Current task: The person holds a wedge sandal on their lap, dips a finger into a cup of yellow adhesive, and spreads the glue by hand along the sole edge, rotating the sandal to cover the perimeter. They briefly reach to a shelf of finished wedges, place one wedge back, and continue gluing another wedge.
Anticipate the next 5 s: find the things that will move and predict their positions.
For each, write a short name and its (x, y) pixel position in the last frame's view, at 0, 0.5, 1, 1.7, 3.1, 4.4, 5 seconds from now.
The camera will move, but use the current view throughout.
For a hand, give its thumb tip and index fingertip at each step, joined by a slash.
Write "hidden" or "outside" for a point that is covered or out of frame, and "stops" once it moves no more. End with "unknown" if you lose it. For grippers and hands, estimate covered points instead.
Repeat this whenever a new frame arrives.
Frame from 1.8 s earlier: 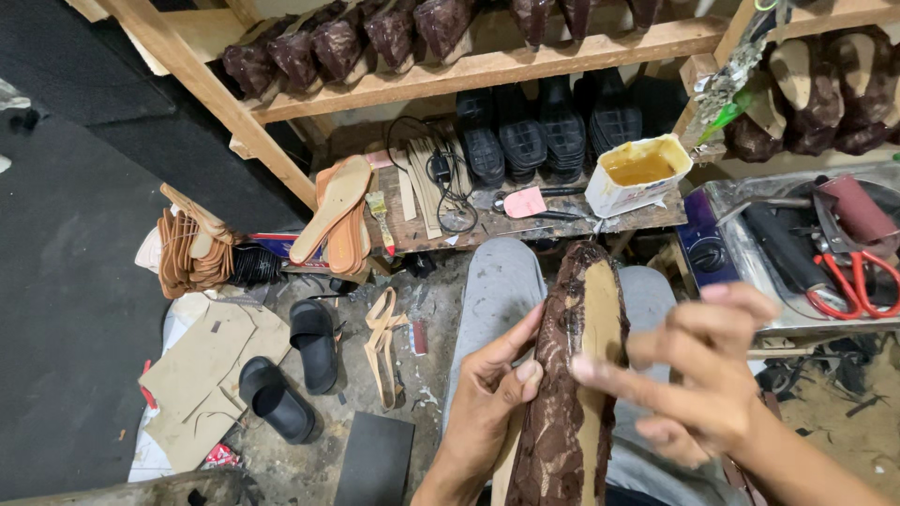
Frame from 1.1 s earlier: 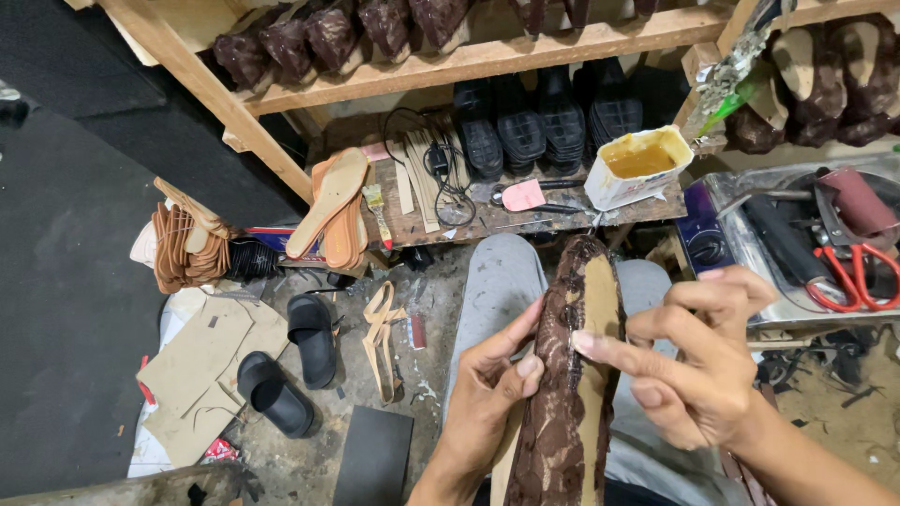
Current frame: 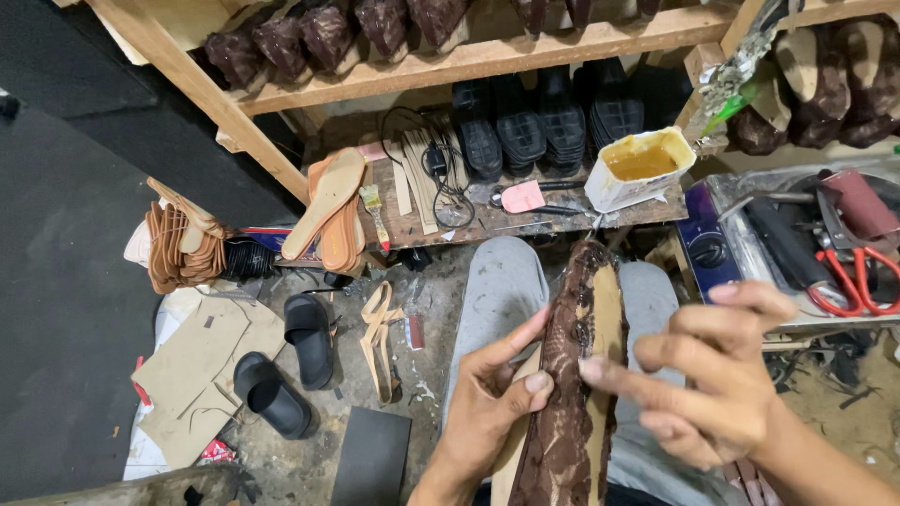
brown wedge sandal with tan sole strip: (571, 385) (573, 384) (572, 387) (575, 385) (540, 356) (550, 342) (572, 355)
left hand: (548, 378)/(547, 312) (546, 389)/(548, 322) (549, 394)/(549, 321) (546, 393)/(550, 324) (498, 322)/(507, 284) (518, 350)/(529, 293) (531, 362)/(549, 303)
right hand: (646, 401)/(600, 351) (649, 366)/(603, 324) (654, 350)/(611, 308) (650, 360)/(603, 314) (715, 332)/(682, 294) (625, 324)/(594, 262) (634, 383)/(589, 311)

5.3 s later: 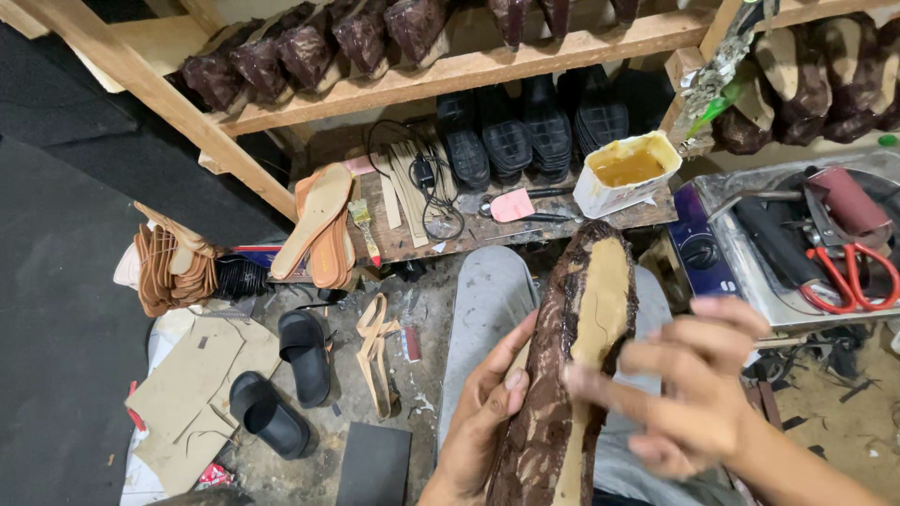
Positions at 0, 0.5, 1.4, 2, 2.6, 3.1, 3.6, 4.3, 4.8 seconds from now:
brown wedge sandal with tan sole strip: (567, 368) (568, 373) (563, 377) (564, 377) (526, 350) (528, 347) (553, 347) (557, 352) (519, 351)
left hand: (524, 376)/(542, 314) (527, 383)/(541, 314) (527, 397)/(540, 328) (468, 387)/(544, 335) (545, 411)/(474, 330) (529, 397)/(488, 339) (551, 398)/(524, 350) (554, 407)/(531, 360) (521, 394)/(485, 346)
right hand: (633, 431)/(578, 357) (627, 428)/(588, 369) (634, 392)/(594, 346) (646, 280)/(663, 201) (630, 209)/(630, 177) (637, 174)/(662, 185) (610, 386)/(576, 307) (607, 432)/(565, 368) (671, 183)/(639, 184)

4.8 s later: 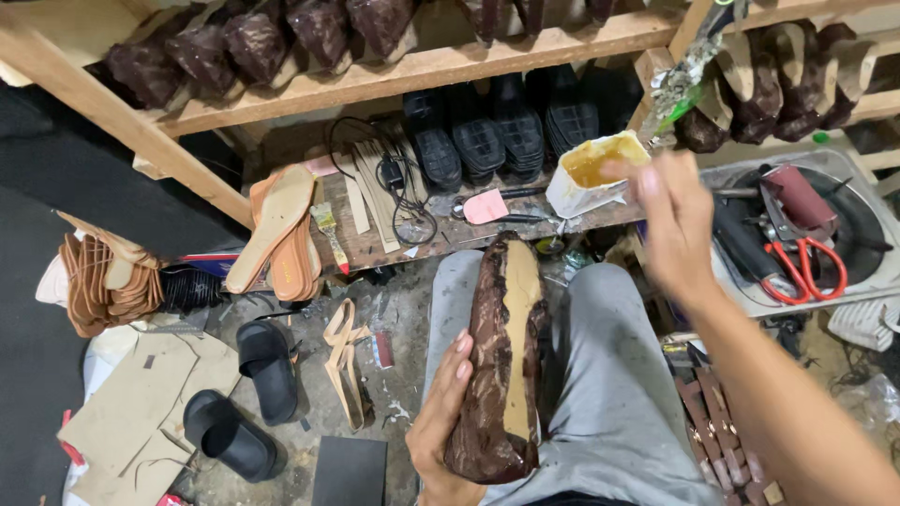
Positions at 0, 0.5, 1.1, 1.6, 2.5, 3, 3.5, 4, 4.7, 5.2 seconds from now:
brown wedge sandal with tan sole strip: (501, 358) (502, 356) (538, 352) (542, 360) (535, 355) (540, 355) (510, 358) (509, 341) (540, 355) (542, 354)
left hand: (504, 401)/(466, 355) (514, 405)/(474, 352) (546, 406)/(516, 357) (548, 412)/(522, 363) (545, 407)/(516, 355) (546, 405)/(521, 349) (517, 403)/(481, 348) (525, 387)/(489, 338) (550, 405)/(523, 351) (550, 403)/(525, 348)
right hand: (643, 183)/(611, 184) (603, 157)/(632, 174) (613, 436)/(560, 372) (612, 396)/(565, 339) (635, 443)/(566, 397) (602, 380)/(565, 333) (624, 161)/(618, 158) (608, 213)/(600, 224) (637, 421)/(573, 359) (641, 418)/(575, 361)

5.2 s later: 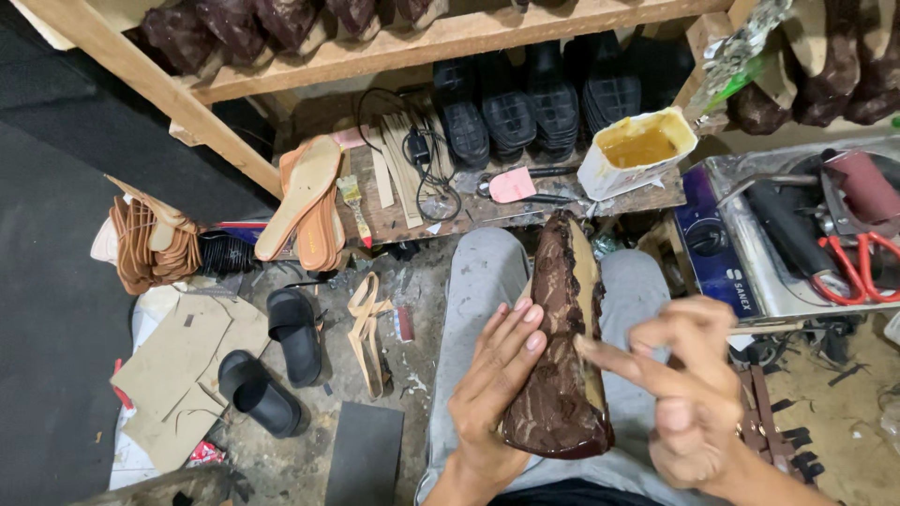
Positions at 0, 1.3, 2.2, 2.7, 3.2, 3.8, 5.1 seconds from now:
brown wedge sandal with tan sole strip: (561, 340) (560, 349) (563, 365) (570, 381) (568, 381) (559, 389) (535, 380)
left hand: (566, 390)/(544, 332) (563, 389)/(542, 324) (564, 407)/(549, 321) (589, 441)/(561, 333) (577, 417)/(547, 345) (523, 380)/(523, 338) (471, 317)/(516, 301)
right hand: (660, 413)/(595, 350) (669, 406)/(597, 367) (661, 432)/(589, 370) (647, 426)/(589, 358) (642, 409)/(592, 337) (632, 370)/(586, 308) (649, 139)/(650, 134)

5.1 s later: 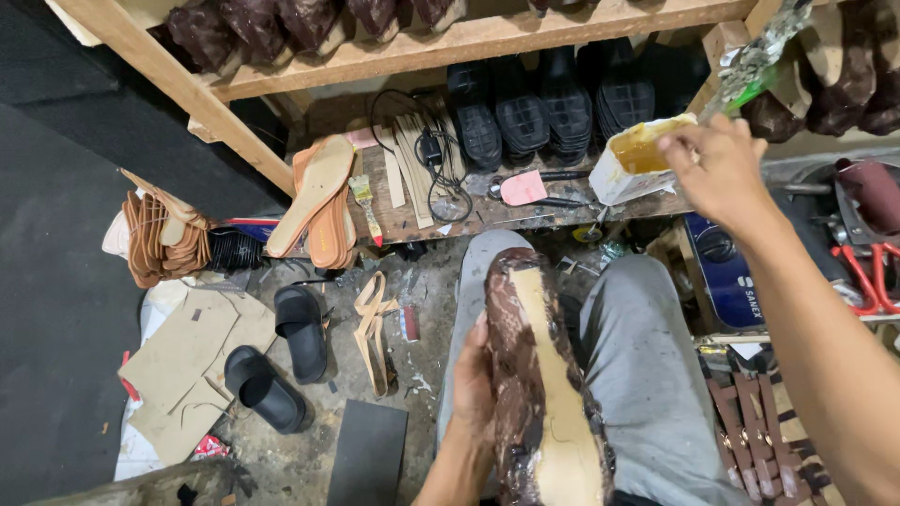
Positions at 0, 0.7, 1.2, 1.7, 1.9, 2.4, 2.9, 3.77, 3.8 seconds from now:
left hand: (480, 318)/(525, 303) (500, 326)/(523, 302) (514, 326)/(529, 298) (511, 326)/(532, 305) (511, 325)/(533, 306) (515, 326)/(540, 306) (514, 331)/(536, 311) stops
right hand: (661, 145)/(662, 140) (654, 273)/(622, 226) (605, 356)/(578, 273) (594, 358)/(571, 297) (603, 352)/(578, 292) (598, 359)/(575, 310) (610, 358)/(580, 311) (627, 325)/(599, 282) (632, 322)/(601, 281)

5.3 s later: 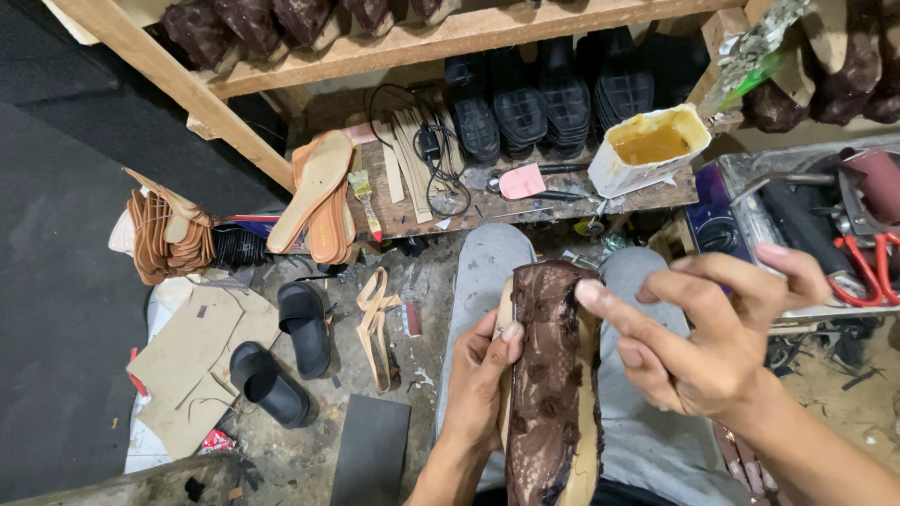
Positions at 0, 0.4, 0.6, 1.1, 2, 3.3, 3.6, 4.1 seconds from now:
brown wedge sandal with tan sole strip: (553, 387) (555, 388) (555, 390) (547, 388) (527, 371) (552, 375) (549, 379) (532, 370)
left hand: (515, 327)/(536, 307) (517, 331)/(539, 310) (520, 334)/(539, 307) (504, 332)/(543, 312) (483, 329)/(536, 321) (514, 323)/(537, 290) (510, 323)/(535, 291) (492, 318)/(533, 312)
right hand: (608, 337)/(585, 291) (626, 339)/(596, 297) (615, 345)/(584, 298) (625, 331)/(597, 289) (637, 144)/(670, 147) (616, 379)/(584, 320) (606, 388)/(574, 340) (599, 411)/(575, 360)

